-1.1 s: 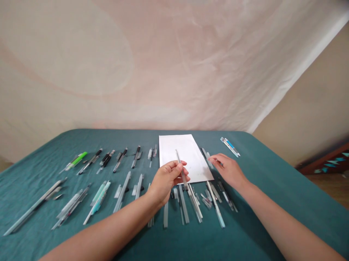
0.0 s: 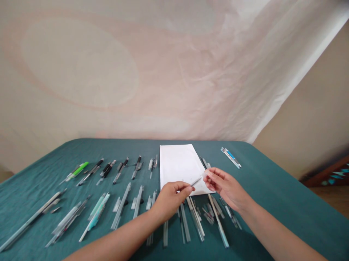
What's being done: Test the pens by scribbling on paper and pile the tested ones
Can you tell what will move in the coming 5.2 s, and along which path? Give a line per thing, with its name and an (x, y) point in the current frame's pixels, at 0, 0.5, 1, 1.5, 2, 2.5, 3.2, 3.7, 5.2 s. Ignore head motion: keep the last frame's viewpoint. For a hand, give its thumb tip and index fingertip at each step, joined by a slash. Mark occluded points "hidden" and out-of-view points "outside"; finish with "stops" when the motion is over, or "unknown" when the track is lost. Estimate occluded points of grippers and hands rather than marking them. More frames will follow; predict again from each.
translucent white pen: (191, 186) (193, 188) (193, 188) (192, 192) (194, 190) (202, 180) (184, 174) (230, 157) (227, 160)
small translucent pen cap: (205, 173) (202, 180) (201, 183) (200, 192) (198, 190) (209, 169) (172, 161) (221, 148) hidden
black ink refill: (236, 220) (236, 220) (236, 220) (236, 220) (236, 220) (236, 220) (236, 220) (236, 220) (232, 204)
left hand: (194, 189)/(195, 194) (193, 190)/(194, 198) (193, 191)/(194, 197) (189, 194)/(190, 199) (190, 193)/(191, 197) (195, 188)/(195, 195) (192, 184)/(189, 184) (186, 190)/(190, 190) (188, 194)/(191, 196)
right hand: (210, 173)/(206, 175) (205, 183)/(202, 182) (204, 185)/(202, 187) (202, 194)/(205, 200) (202, 192)/(197, 193) (206, 180)/(204, 182) (195, 197)/(195, 198) (237, 167)/(238, 168) (233, 205)/(239, 209)

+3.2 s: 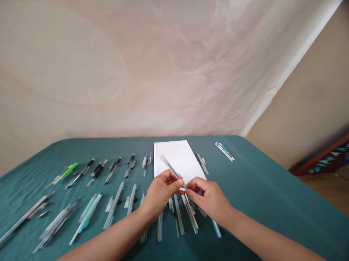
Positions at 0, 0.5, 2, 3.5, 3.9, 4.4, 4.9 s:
translucent white pen: (173, 171) (223, 152) (219, 156) stops
small translucent pen cap: (163, 158) (215, 143) hidden hidden hidden hidden hidden
black ink refill: (224, 211) (224, 211) (222, 199) (175, 201) (177, 201) (177, 203) (171, 194)
clear pen barrel: (223, 210) (223, 210) hidden (216, 188) (214, 187) (199, 188) (194, 193)
left hand: (184, 181)/(181, 181) (179, 186)/(183, 186) (181, 191)/(184, 192) (188, 189)/(186, 191) (189, 192)/(186, 191) (193, 194)/(191, 194) (172, 169)/(172, 171)
right hand: (187, 193)/(188, 194) (230, 161)/(231, 162) (226, 198)/(231, 202) (215, 193)/(215, 194) (215, 193)/(216, 195) (193, 196)/(194, 198) (191, 200)/(193, 204)

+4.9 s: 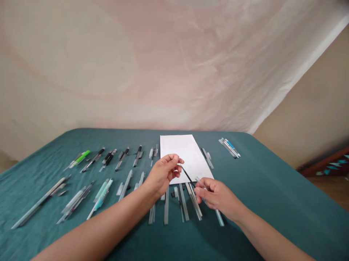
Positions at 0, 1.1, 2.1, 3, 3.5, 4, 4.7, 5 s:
black ink refill: (187, 175) (189, 175) (193, 178) (180, 161) (190, 173) (192, 175) (192, 186) (193, 180)
clear pen barrel: (200, 183) (202, 181) (203, 180) (198, 179) (201, 184) (200, 184) (196, 198) (197, 198)
left hand: (180, 158)/(180, 161) (181, 160)/(181, 162) (189, 168)/(190, 169) (171, 153)/(172, 152) (185, 164)/(186, 164) (186, 166)/(187, 165) (190, 169)/(192, 172) (192, 173)/(195, 175)
right hand: (197, 189)/(198, 193) (199, 186)/(200, 192) (199, 186)/(200, 190) (202, 183)/(195, 184) (200, 184)/(196, 183) (200, 184)/(198, 184) (196, 193)/(192, 194) (197, 194)/(194, 195)

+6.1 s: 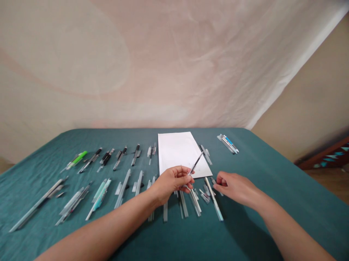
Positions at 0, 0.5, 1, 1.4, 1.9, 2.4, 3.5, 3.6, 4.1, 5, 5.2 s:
black ink refill: (195, 165) (198, 171) (200, 172) (198, 178) (195, 180) (194, 180) (194, 180) (194, 180) (192, 177) hidden hidden
clear pen barrel: (188, 176) (189, 176) (190, 176) (190, 180) (189, 181) (189, 181) (189, 181) (189, 181) (187, 177) (159, 157) (153, 154)
frosted pen grip section: (215, 183) (224, 161) (219, 166) (213, 173) (206, 178) (203, 179) (204, 178) (203, 179) (200, 176) (163, 184) (159, 181)
left hand: (194, 178)/(192, 175) (194, 178)/(194, 175) (194, 180)/(194, 176) (192, 184)/(195, 182) (192, 185)/(194, 189) (192, 183)/(193, 185) (191, 182)/(194, 185) (191, 183)/(194, 187) (188, 177)/(189, 177) (161, 144)/(159, 158) (151, 142)/(146, 157)
right hand: (217, 184)/(220, 186) (229, 161)/(227, 160) (225, 167)/(221, 164) (217, 175)/(214, 172) (210, 181)/(209, 179) (210, 179)/(207, 178) (209, 181)/(205, 177) (209, 182)/(205, 180) (209, 179)/(205, 176) (199, 193)/(197, 198) (200, 192)/(199, 199)

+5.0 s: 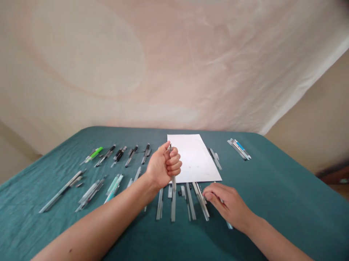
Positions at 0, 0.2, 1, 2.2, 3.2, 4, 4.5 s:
clear pen barrel: (171, 157) (165, 154) (164, 157) (172, 165) (165, 156) stops
frosted pen grip section: (174, 183) (170, 180) (171, 186) (176, 194) (174, 185) (174, 183) (176, 181)
left hand: (173, 144)/(171, 157) (164, 142)/(159, 155) (163, 140)/(157, 155) (174, 152)/(168, 162) (162, 143)/(158, 157) (164, 144)/(161, 155) (163, 141)/(164, 153)
right hand: (208, 196)/(206, 200) (209, 194)/(208, 201) (211, 194)/(210, 200) (179, 187)/(177, 203) (179, 202)/(179, 204) (179, 199)/(180, 201) (181, 196)/(182, 199)

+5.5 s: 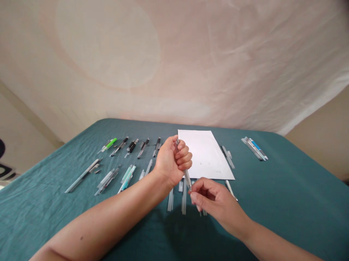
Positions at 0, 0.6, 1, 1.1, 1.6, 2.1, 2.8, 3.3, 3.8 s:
clear pen barrel: (179, 152) (180, 152) (191, 160) (191, 160) (232, 167) (266, 173) (261, 176) (243, 176) (244, 174)
frosted pen grip section: (188, 180) (189, 179) (191, 191) (190, 191) (222, 176) (242, 166) (231, 171) (221, 172) (223, 171)
left hand: (180, 138)/(178, 149) (180, 136)/(181, 148) (194, 145)/(190, 159) (194, 146)/(189, 160) (217, 158)/(222, 162) unknown
right hand: (192, 195)/(193, 198) (193, 194)/(194, 197) (194, 188)/(192, 190) (194, 187)/(192, 190) (199, 182)/(198, 183) (237, 165)/(235, 165) (232, 171)/(230, 170) (225, 171)/(223, 173) (227, 171)/(224, 172)

